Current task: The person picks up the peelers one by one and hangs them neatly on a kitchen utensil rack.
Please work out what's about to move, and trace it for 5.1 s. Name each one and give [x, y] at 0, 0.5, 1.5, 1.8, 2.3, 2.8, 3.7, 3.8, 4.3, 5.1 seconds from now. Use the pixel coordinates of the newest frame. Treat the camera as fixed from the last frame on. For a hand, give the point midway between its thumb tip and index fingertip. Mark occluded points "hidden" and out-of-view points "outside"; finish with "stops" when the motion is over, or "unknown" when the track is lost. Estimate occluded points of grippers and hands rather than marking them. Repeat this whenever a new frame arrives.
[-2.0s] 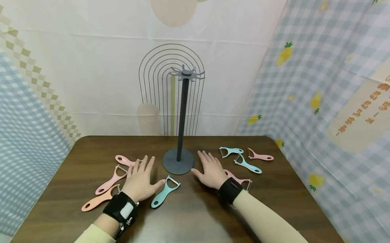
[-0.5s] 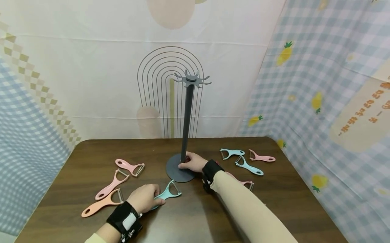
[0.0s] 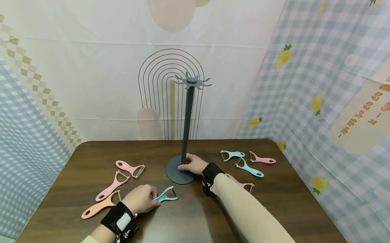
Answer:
light blue peeler: [163, 197] [153, 174] [164, 111] [168, 98] [172, 92] [173, 94] [180, 95] stops
left hand: [159, 202] [151, 172] [161, 100] [166, 86] [172, 80] [176, 81] [145, 138] [140, 145] [124, 162] [124, 167]

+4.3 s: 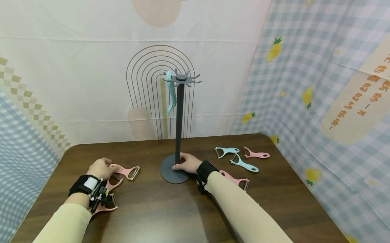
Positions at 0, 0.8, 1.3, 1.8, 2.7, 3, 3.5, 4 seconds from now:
pink peeler: [125, 171] [126, 172] [130, 162] [132, 152] [135, 134] [141, 127] [157, 114] [163, 102]
left hand: [115, 164] [117, 170] [122, 159] [124, 147] [128, 126] [134, 119] [150, 105] [158, 90]

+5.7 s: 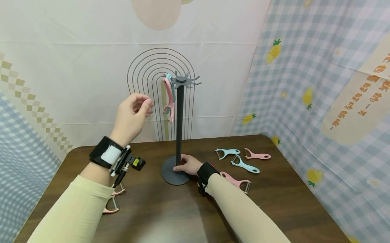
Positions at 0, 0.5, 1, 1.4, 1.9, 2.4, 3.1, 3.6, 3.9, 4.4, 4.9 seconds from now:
pink peeler: [117, 191] [117, 191] [110, 192] [109, 192] [109, 192] [109, 191] [110, 187] [111, 179] [116, 176] [131, 160] [156, 134]
left hand: [152, 102] [126, 163] [102, 194] [100, 197] [99, 198] [100, 199] [103, 192] [105, 179] [110, 171] [128, 150] [154, 122]

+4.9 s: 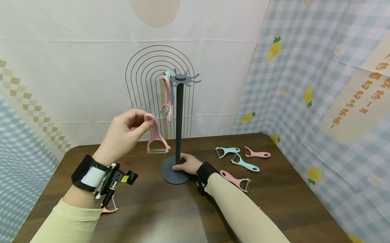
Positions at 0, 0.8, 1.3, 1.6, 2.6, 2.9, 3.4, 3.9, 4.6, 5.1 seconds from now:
pink peeler: [155, 134] [171, 108] [171, 106] [172, 107] stops
orange peeler: [108, 209] [108, 209] [108, 209] [108, 209] [108, 209] [108, 209] [108, 209] [107, 208] [111, 205] [114, 194]
left hand: [153, 121] [164, 94] [169, 91] [170, 92] [162, 119] [143, 155] [110, 196] [90, 220] [93, 221] [98, 208]

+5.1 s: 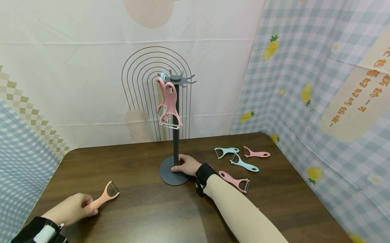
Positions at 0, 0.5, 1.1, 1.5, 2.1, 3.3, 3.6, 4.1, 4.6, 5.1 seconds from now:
orange peeler: [102, 198] [106, 187] [128, 165] [125, 164] [132, 129] [168, 76] [170, 73] [167, 73] stops
left hand: [96, 210] [101, 192] [129, 165] [126, 164] [131, 124] [166, 78] [168, 82] [155, 116] [156, 154] [175, 161]
right hand: [176, 167] [176, 167] [176, 167] [176, 167] [176, 167] [175, 167] [176, 167] [175, 167] [176, 167] [215, 164]

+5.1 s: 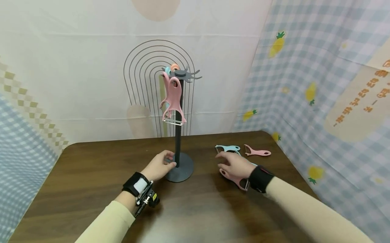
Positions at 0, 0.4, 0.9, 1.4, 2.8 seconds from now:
pink peeler: [235, 180] [233, 178] [228, 178] [226, 177] [191, 75]
left hand: [176, 158] [185, 156] [183, 160] stops
right hand: [217, 162] [230, 174] [233, 182] [233, 180] [194, 78]

